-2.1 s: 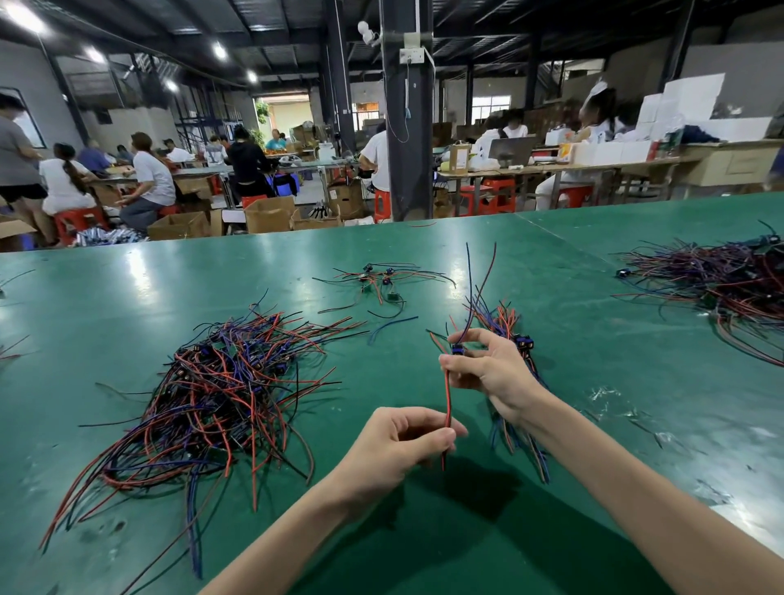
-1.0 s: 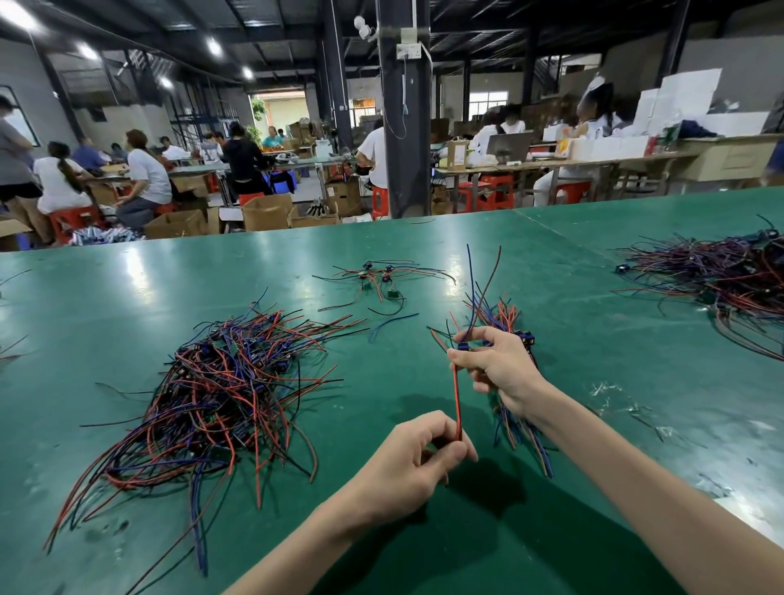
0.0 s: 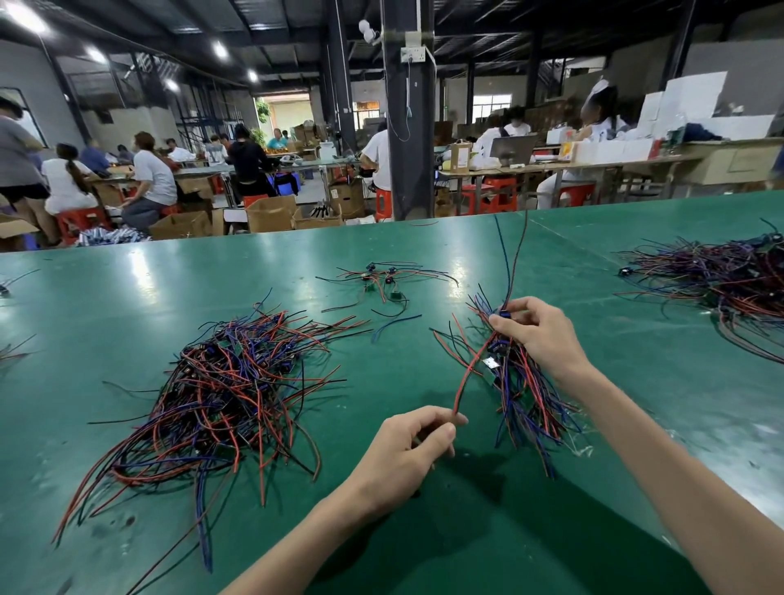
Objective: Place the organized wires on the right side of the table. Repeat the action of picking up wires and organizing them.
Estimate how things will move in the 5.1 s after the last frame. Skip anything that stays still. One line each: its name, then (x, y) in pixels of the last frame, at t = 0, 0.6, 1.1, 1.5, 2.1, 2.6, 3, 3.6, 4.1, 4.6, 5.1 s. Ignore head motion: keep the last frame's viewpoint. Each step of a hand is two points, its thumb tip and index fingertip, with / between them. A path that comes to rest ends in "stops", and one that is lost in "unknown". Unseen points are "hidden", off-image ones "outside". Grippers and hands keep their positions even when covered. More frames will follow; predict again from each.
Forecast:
small circuit module with red, blue and black wires: (503, 317) (516, 333) hidden hidden hidden hidden hidden hidden hidden hidden hidden
small circuit module with red, blue and black wires: hidden hidden hidden hidden (251, 353) (358, 352) (388, 388) (382, 389) (391, 403) (396, 411) (399, 406)
left hand: (448, 426)/(467, 424) (446, 429)/(465, 439) (424, 415)/(435, 413) (299, 356)/(304, 336) (252, 350)/(240, 351) (358, 359)/(365, 357) (389, 396)/(393, 384) (383, 372)/(378, 394) (388, 388)/(404, 399) (399, 390)/(396, 411) (394, 391)/(398, 393)
right hand: (488, 318)/(498, 313) (501, 331)/(514, 319) (491, 346)/(501, 331) (440, 373)/(441, 351) (438, 406)/(419, 390) (437, 409)/(415, 392) (437, 405)/(412, 392) (445, 409)/(416, 399) (433, 402)/(417, 404) (430, 403)/(417, 407) (428, 405)/(409, 397)

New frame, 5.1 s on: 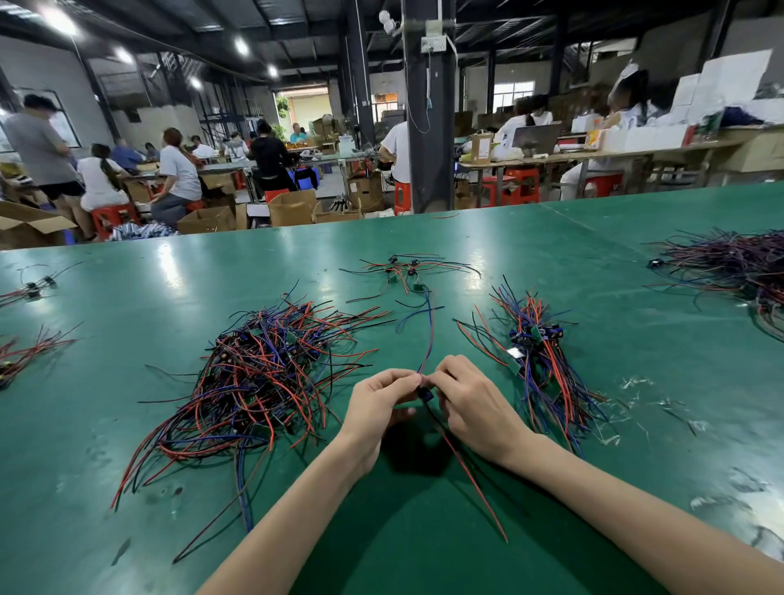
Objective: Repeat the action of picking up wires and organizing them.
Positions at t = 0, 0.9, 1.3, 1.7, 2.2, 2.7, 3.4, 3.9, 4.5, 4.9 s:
small circuit module with red, blue and black wires: (425, 394) (426, 402) (428, 406) (431, 408) (434, 410) (437, 408) (438, 415) stops
left hand: (420, 379)/(425, 380) (414, 374)/(410, 373) (415, 375)/(414, 377) (418, 378)/(418, 376) (416, 376)/(415, 376) (417, 375)/(416, 379) (353, 346)/(355, 355) (346, 343)/(346, 358) (336, 337)/(345, 350) (343, 344)/(354, 355)
right hand: (454, 393)/(435, 385) (413, 383)/(408, 386) (413, 392)/(413, 412) (420, 392)/(429, 418) (419, 377)/(420, 417) (421, 380)/(422, 418) (416, 396)/(421, 430) stops

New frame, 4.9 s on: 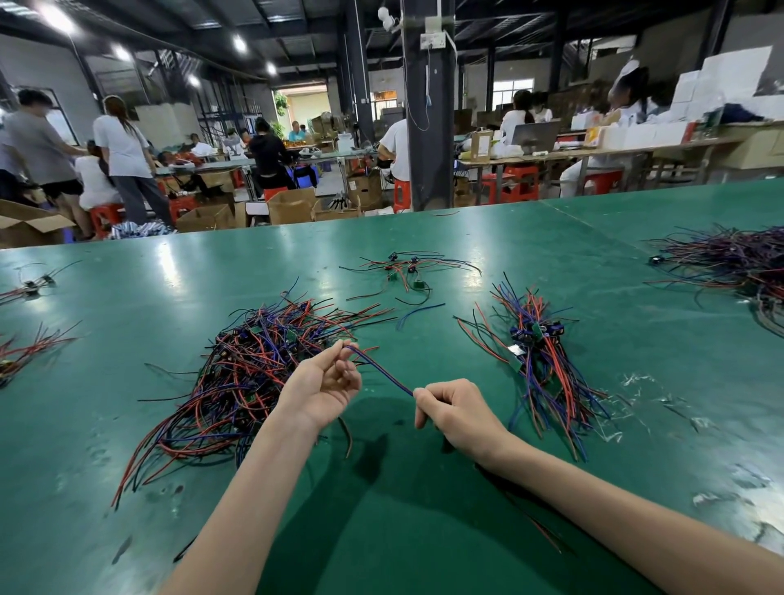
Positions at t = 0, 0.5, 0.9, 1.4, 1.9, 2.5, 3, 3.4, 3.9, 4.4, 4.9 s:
left hand: (344, 342)/(355, 352) (336, 336)/(340, 349) (344, 332)/(351, 342) (421, 381)/(424, 395) (402, 366)/(404, 389) (344, 342)/(349, 361) (345, 348)/(349, 355) (346, 344)/(349, 353) (339, 342)/(347, 346) (334, 349)/(341, 353) (336, 340)/(334, 349)

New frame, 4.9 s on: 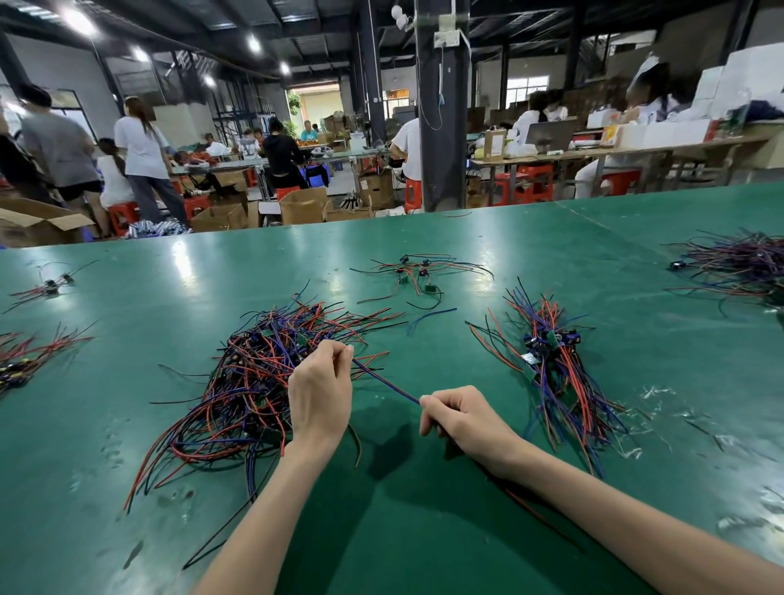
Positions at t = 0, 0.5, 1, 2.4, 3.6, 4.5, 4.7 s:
small circuit module with red, blue and black wires: (443, 420) (444, 420) (444, 422) (439, 379) (425, 373) (429, 364) (427, 361)
left hand: (346, 346)/(344, 355) (348, 347)/(355, 358) (340, 352)/(346, 358) (437, 399)/(440, 409) (432, 388)/(432, 390) (441, 375)/(448, 380) (447, 374)/(449, 380)
right hand: (419, 400)/(424, 436) (420, 396)/(424, 438) (418, 401)/(423, 441) (430, 382)/(426, 381) (424, 397)/(429, 418) (434, 390)/(441, 404) (438, 390)/(442, 408)

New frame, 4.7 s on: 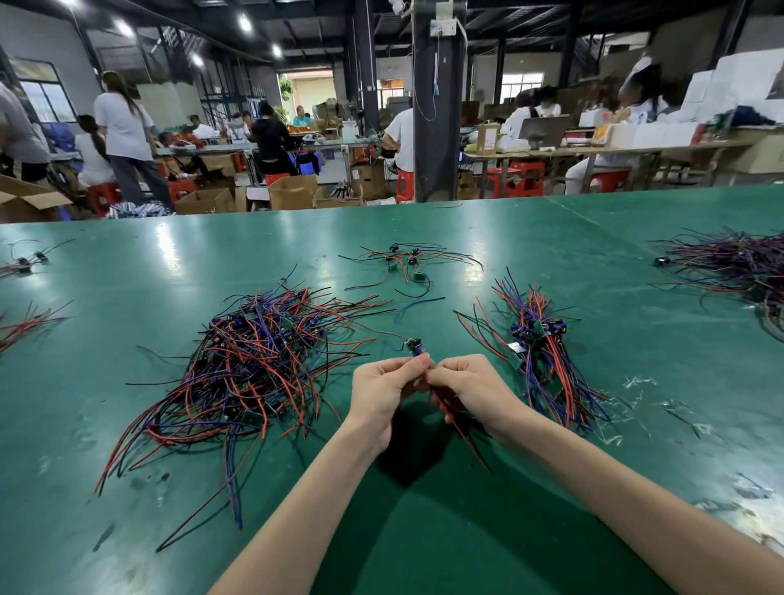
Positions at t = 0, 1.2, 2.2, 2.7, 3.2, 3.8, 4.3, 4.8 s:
small circuit module with red, blue and black wires: (414, 346) (341, 318) (342, 324) (331, 316) (337, 319) (371, 328) (444, 299) (523, 332)
left hand: (434, 359)/(435, 366) (355, 323)/(358, 325) (357, 328)/(362, 331) (350, 319)/(354, 321) (353, 324)/(356, 327) (387, 335)/(392, 341) (428, 346)/(439, 359) (422, 352)/(437, 359)
right hand: (424, 375)/(427, 393) (419, 381)/(433, 414) (398, 387)/(404, 416) (417, 384)/(422, 413) (400, 395)/(409, 427) (409, 378)/(419, 430) (450, 334)/(448, 350) (534, 350)/(535, 365)

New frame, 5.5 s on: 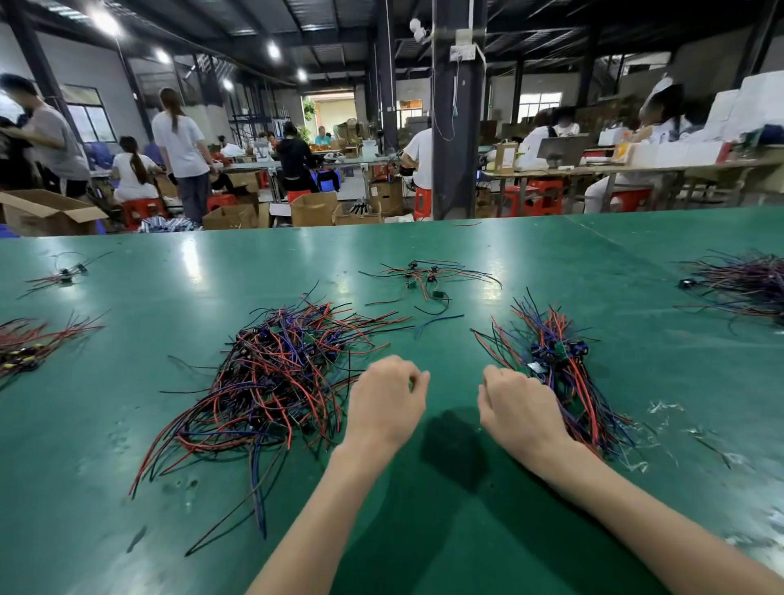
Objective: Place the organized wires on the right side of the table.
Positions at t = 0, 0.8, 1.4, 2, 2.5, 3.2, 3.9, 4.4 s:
small circuit module with red, blue and black wires: hidden hidden hidden (314, 291) (445, 388) (446, 406) (447, 414) (451, 417)
left hand: (424, 364)/(415, 386) (311, 335)/(297, 340) (315, 340)/(301, 338) (306, 284)/(288, 273) (436, 383)/(426, 376) (425, 384)/(434, 398) (441, 385)/(428, 372) (441, 386)/(437, 378)
right hand: (480, 382)/(488, 389) (459, 386)/(466, 392) (457, 383)/(467, 392) (455, 383)/(465, 393) (450, 379)/(447, 395) (444, 390)/(448, 390) (440, 396)/(462, 393) (441, 400)/(438, 414)

